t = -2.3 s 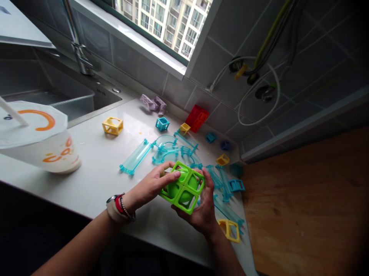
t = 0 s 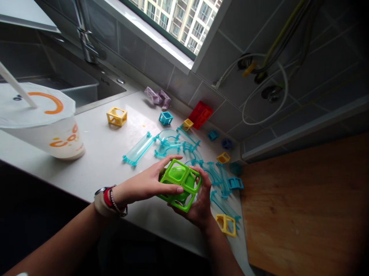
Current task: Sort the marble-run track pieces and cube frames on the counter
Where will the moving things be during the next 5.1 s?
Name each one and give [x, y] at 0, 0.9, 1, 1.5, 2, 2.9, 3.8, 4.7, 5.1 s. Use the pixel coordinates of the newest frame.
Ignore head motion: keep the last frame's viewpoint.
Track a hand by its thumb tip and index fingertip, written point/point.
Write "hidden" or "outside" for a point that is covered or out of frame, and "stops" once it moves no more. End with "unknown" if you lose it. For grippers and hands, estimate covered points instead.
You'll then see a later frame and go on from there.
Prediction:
green four-cube frame block: [180, 185] [178, 179] [179, 177] [191, 158] [170, 137] [176, 142] [176, 147] [179, 149] [188, 159]
teal cube frame: [213, 135] [213, 135] [213, 135] [213, 135] [210, 135] [208, 151] stops
periwinkle blue cube frame: [227, 143] [227, 143] [227, 143] hidden hidden [226, 142] [258, 202] [255, 245] [291, 275]
left hand: [184, 191]/[184, 158] [182, 181]/[180, 154] [183, 181]/[180, 152] [194, 171]/[189, 138] [176, 138]/[166, 127] [182, 144]/[172, 132] [182, 149]/[172, 136] [189, 154]/[176, 136] [195, 164]/[187, 148]
right hand: [169, 206]/[200, 170] [166, 207]/[201, 170] [176, 210]/[204, 166] [225, 123]/[222, 122] [209, 132]/[211, 128] [225, 140]/[227, 138] [258, 199]/[259, 194] [244, 250]/[250, 225] [242, 210]/[242, 192]

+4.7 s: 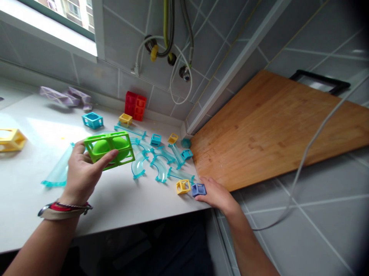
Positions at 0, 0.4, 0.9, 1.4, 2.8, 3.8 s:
green four-cube frame block: [110, 150] [122, 156] [138, 166] [142, 167] [145, 178] [151, 169]
left hand: [120, 151]/[103, 139] [127, 157]/[120, 146] [133, 161]/[136, 153] [136, 162]/[140, 155] [143, 186]/[144, 160] [145, 187]/[145, 165]
right hand: [198, 197]/[199, 179] [179, 174]/[178, 161] [149, 171]/[151, 158] [152, 173]/[152, 161] [151, 189]/[148, 170] [163, 179]/[162, 161]

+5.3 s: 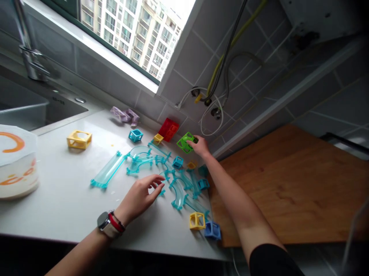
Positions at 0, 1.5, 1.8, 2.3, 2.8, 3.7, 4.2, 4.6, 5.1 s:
green four-cube frame block: [187, 143] [178, 140] stops
yellow cube frame: [191, 166] [191, 166] [191, 166] [191, 166] [191, 166] [191, 166] [191, 166] [191, 166] [200, 157]
left hand: [166, 185]/[167, 182] [165, 190]/[168, 192] [164, 191]/[167, 193] [164, 191]/[166, 193] [164, 193]/[166, 194] [194, 159]/[192, 158] [191, 162]/[190, 160] [194, 167]/[201, 160] [199, 163]/[204, 156]
right hand: [188, 141]/[192, 137] [178, 139]/[180, 137] [178, 139]/[179, 137] [177, 141]/[180, 137] [179, 167]/[182, 157] [106, 234]/[119, 229] [123, 221]/[134, 222] [120, 225]/[133, 224] [117, 227]/[128, 226]

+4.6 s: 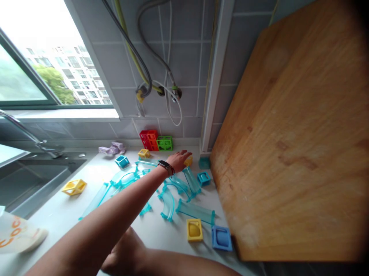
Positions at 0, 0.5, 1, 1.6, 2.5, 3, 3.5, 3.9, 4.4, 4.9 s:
yellow cube frame: [188, 161] [186, 151] [180, 210] [179, 213] [179, 207] [188, 212] [88, 227] [40, 249] [64, 246] [49, 250]
yellow cube frame: [194, 230] [194, 230] [194, 230] [194, 230] [194, 230] [194, 230] [126, 227] [84, 239] [99, 236] [112, 226]
left hand: [185, 165]/[192, 153] [187, 157]/[190, 147] [182, 224]/[181, 199] [191, 226]/[183, 215] [190, 225]/[187, 211] [195, 234]/[189, 219] [110, 233]/[108, 219] [69, 249]/[57, 236] [85, 251]/[79, 235] [59, 257]/[65, 243]
right hand: [89, 260]/[105, 255] [90, 262]/[102, 258] [88, 252]/[98, 253] [85, 260]/[98, 258] [81, 267]/[94, 263] [82, 267]/[95, 263] [94, 246]/[96, 248] [99, 243]/[101, 232] [94, 243]/[102, 241] [106, 228]/[115, 226]

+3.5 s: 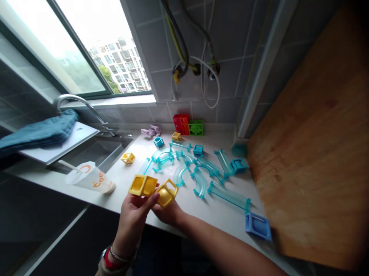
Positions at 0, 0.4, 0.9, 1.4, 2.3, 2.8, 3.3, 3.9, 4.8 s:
yellow cube frame: [142, 186] [115, 193] [126, 195] [118, 196] [134, 202] [133, 200] [137, 193] [132, 199] [134, 201]
yellow cube frame: [167, 193] [137, 194] [146, 195] [154, 191] [145, 199] [145, 200] [151, 196] [148, 195] [151, 195]
left hand: [158, 193]/[155, 183] [131, 197]/[124, 188] [141, 202]/[136, 190] [126, 201]/[128, 194] [134, 209]/[135, 209] [132, 206]/[133, 206] [138, 213]/[138, 199] [134, 198]/[143, 193] [134, 201]/[145, 194]
right hand: [145, 201]/[147, 202] [149, 199]/[149, 192] [146, 198]/[150, 199] [153, 189]/[158, 191] [141, 210]/[148, 206] [139, 213]/[144, 217] [142, 207]/[144, 211] [146, 197]/[150, 207] [144, 200]/[144, 204]

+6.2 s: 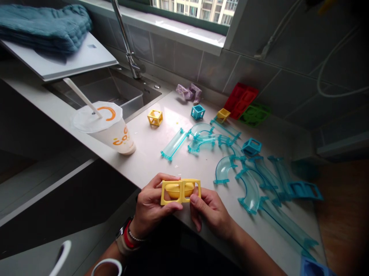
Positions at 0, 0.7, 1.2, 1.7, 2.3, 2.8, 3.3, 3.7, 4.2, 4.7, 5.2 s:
yellow cube frame: [172, 192] [172, 191] [185, 172] [199, 169] [196, 179] [197, 177] [192, 169] [192, 169] [191, 166] [207, 161] [201, 166]
yellow cube frame: [191, 191] [191, 190] [202, 178] [210, 176] [204, 174] [205, 173] [203, 172] [203, 173] [205, 173] [212, 172] [210, 176]
yellow cube frame: [223, 115] [223, 115] [223, 115] [223, 115] [225, 113] [225, 106] [226, 103] [221, 100] [221, 98] [163, 175] [184, 196]
translucent teal straight track: [225, 130] [225, 130] [225, 130] [225, 130] [225, 130] [230, 127] [237, 126] [239, 125] [235, 133] stops
left hand: [182, 207]/[180, 201] [180, 200]/[182, 195] [159, 171]/[171, 176] [234, 115]/[228, 100] [228, 115]/[224, 111] [229, 108]/[225, 103] [229, 102]/[226, 98] [228, 100]/[222, 98] [221, 91]/[220, 94] [157, 182]/[156, 169] [178, 194]/[180, 184]
right hand: [191, 196]/[190, 209] [190, 196]/[188, 206] [209, 180]/[192, 187] [210, 180]/[194, 178] [206, 179]/[189, 181] [207, 181]/[192, 183] [207, 182]/[190, 181] [206, 182]/[190, 181] [210, 182]/[193, 182] [207, 188]/[197, 173] [202, 207]/[194, 182]

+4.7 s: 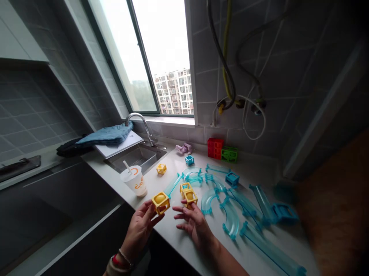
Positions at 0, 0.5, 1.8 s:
yellow cube frame: [186, 190] [181, 193] [174, 202]
yellow cube frame: [191, 198] [187, 199] [182, 206]
yellow cube frame: [161, 202] [172, 215] [181, 180]
left hand: [155, 203]/[157, 199] [166, 210]/[170, 207] [181, 179]/[184, 181]
right hand: [184, 207]/[183, 201] [178, 216]/[181, 208] [182, 208]/[179, 214]

